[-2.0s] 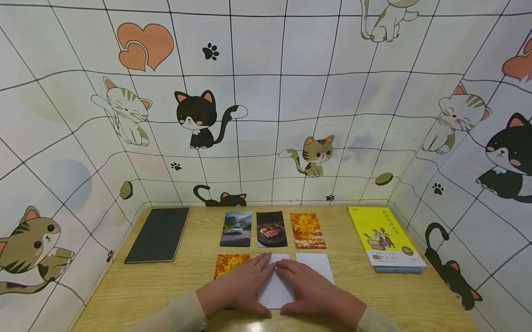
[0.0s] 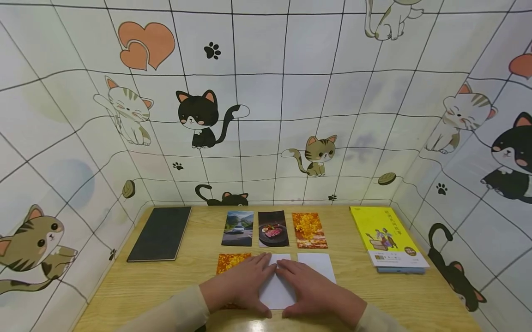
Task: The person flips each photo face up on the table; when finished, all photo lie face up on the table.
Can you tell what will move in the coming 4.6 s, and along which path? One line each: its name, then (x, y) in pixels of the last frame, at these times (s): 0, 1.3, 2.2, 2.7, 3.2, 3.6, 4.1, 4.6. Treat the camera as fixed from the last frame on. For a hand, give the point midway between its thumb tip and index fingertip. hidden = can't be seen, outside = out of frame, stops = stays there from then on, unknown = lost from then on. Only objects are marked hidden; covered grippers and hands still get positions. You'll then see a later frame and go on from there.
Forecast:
left hand: (280, 290) (280, 287) (280, 284) (279, 284) (273, 287) (271, 291) stops

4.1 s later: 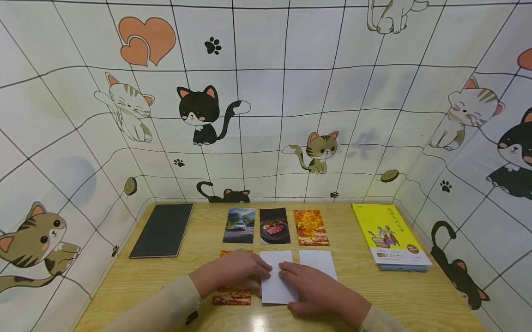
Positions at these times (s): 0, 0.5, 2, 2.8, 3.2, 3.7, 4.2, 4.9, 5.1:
photo of a steak dish: (278, 277) (278, 275) (280, 257) (280, 262) (278, 263) (278, 273) stops
left hand: (271, 287) (270, 287) (272, 262) (267, 244) (265, 245) (266, 258) (267, 259) (266, 262) (266, 263)
right hand: (285, 290) (285, 289) (289, 266) (295, 244) (295, 246) (293, 258) stops

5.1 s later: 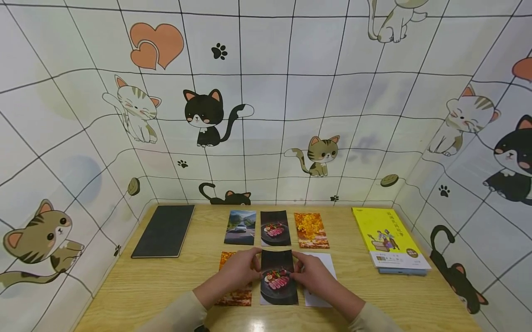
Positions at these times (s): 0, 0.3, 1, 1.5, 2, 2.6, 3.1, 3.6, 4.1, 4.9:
left hand: (267, 265) (266, 267) (266, 267) (269, 265) (302, 273) (318, 283) stops
right hand: (293, 264) (293, 266) (293, 267) (295, 265) (311, 275) (328, 286) (328, 287) (328, 286) (328, 286) (328, 280)

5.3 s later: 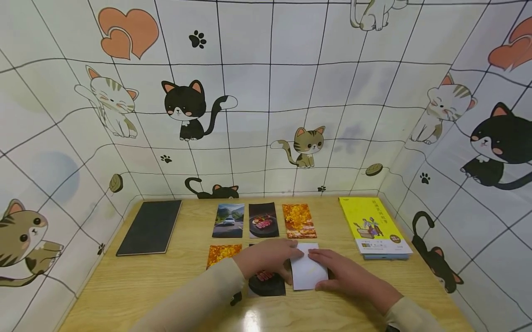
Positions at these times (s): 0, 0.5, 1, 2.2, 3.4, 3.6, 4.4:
photo of a car on a mountain road: (308, 267) (310, 266) (309, 262) (309, 256) (314, 254) (315, 252) (310, 263)
left hand: (302, 272) (304, 273) (302, 272) (304, 264) (308, 239) (306, 234) (298, 240)
right hand: (314, 270) (314, 275) (315, 277) (316, 263) (327, 245) (330, 248) (325, 253)

